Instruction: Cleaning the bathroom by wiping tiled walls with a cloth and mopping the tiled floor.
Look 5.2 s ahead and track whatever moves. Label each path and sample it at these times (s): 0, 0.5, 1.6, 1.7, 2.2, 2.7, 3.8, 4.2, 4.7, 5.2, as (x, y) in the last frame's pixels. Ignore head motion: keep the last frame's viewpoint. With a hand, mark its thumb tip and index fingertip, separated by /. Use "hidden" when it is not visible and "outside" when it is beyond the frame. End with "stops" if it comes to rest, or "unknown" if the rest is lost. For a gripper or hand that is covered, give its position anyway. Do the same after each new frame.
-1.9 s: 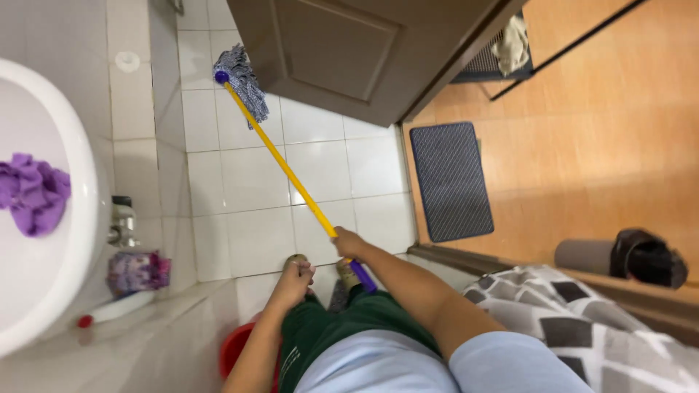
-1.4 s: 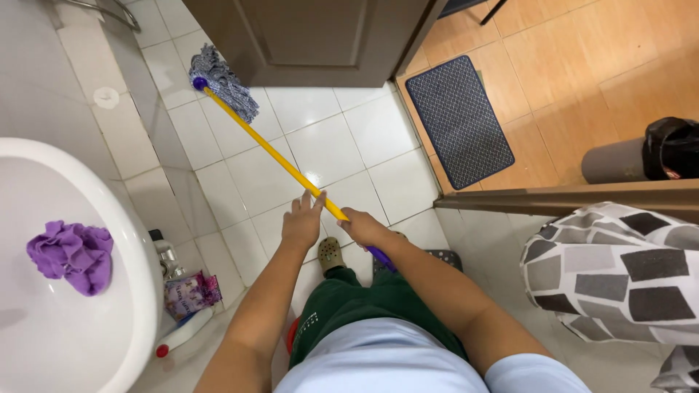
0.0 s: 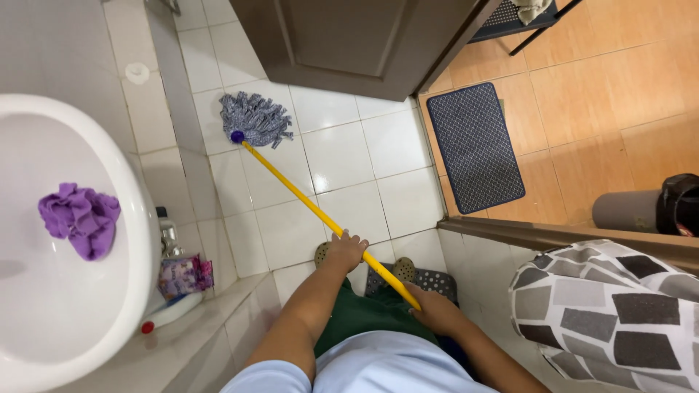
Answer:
string mop with yellow handle: (307, 202) (301, 200) (312, 199) (314, 201) (315, 200) (330, 203) (327, 185) (322, 181) (301, 161) (262, 143)
left hand: (360, 258)/(364, 244) (347, 254)/(351, 241) (353, 250)/(355, 237) (352, 250)/(355, 238) (357, 251)/(359, 242) (388, 272)/(393, 271) (374, 251)/(384, 248) (372, 257)/(374, 238) (352, 228)/(344, 204) (309, 202)/(295, 188)
right hand: (409, 311)/(404, 281) (394, 307)/(391, 277) (403, 300)/(397, 269) (404, 302)/(396, 270) (413, 304)/(404, 272) (443, 340)/(437, 304) (423, 315)/(421, 284) (410, 308)/(410, 276) (375, 263)/(373, 233) (312, 229)/(314, 201)

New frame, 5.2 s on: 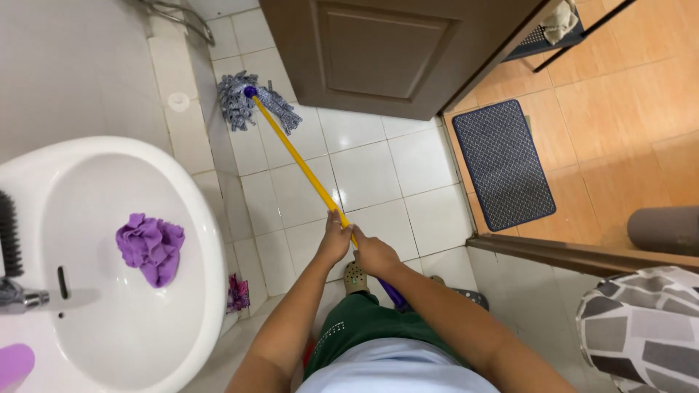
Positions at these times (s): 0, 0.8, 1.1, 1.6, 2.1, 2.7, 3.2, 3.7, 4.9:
string mop with yellow handle: (306, 169) (294, 171) (291, 167) (284, 172) (276, 174) (278, 186) (271, 152) (281, 130) (299, 114)
left hand: (348, 225)/(334, 211) (338, 233)/(324, 217) (334, 231)/(322, 214) (321, 227)/(309, 217) (307, 248)/(292, 236) (321, 318)/(312, 327) (293, 268)/(275, 252) (319, 246)/(296, 225) (348, 222)/(326, 196)
right hand: (357, 254)/(357, 225) (339, 250)/(340, 223) (333, 244)/(335, 221) (322, 249)/(324, 226) (322, 243)/(318, 225) (339, 224)/(331, 217) (334, 237)/(305, 221) (329, 210)/(293, 206) (340, 195)/(315, 186)

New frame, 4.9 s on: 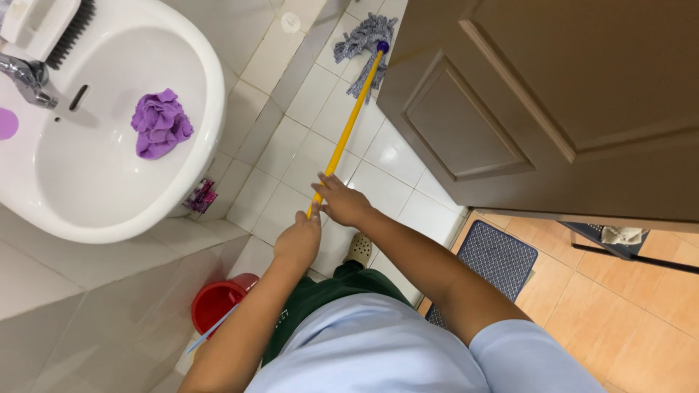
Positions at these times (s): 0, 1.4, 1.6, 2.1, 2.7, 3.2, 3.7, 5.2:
string mop with yellow handle: (348, 128) (363, 124) (360, 125) (347, 132) (290, 193) (312, 160) (302, 160) (263, 219)
left hand: (307, 235)/(310, 203) (321, 243)/(328, 209) (316, 243)/(319, 210) (306, 251)/(302, 217) (226, 338)/(225, 297) (267, 279)/(265, 247) (238, 289)/(243, 253) outside/(139, 341)
right hand: (323, 209)/(313, 186) (336, 215)/(328, 194) (333, 219)/(324, 194) (315, 233)/(310, 200) (242, 296)/(238, 286) (284, 239)/(278, 234) (285, 219)/(278, 207) (245, 266)/(227, 249)

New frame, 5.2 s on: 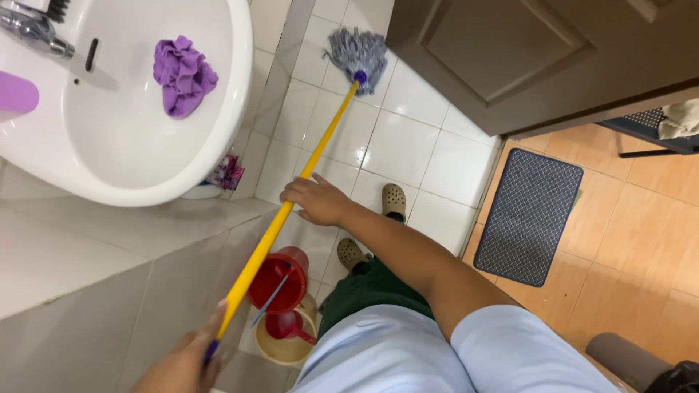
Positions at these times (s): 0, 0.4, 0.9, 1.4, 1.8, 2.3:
string mop with yellow handle: (312, 162) (330, 182) (407, 207) (412, 212) (347, 204) (303, 159)
left hand: (219, 355)/(218, 301) (199, 372)/(210, 318) (252, 308)/(258, 287) (258, 289)/(257, 278) (172, 357)/(187, 311) (240, 350)/(241, 301)
right hand: (302, 216)/(281, 201) (299, 235)/(290, 227) (363, 236)/(361, 226) (380, 224)/(378, 217) (319, 226)/(316, 218) (302, 194)/(296, 190)

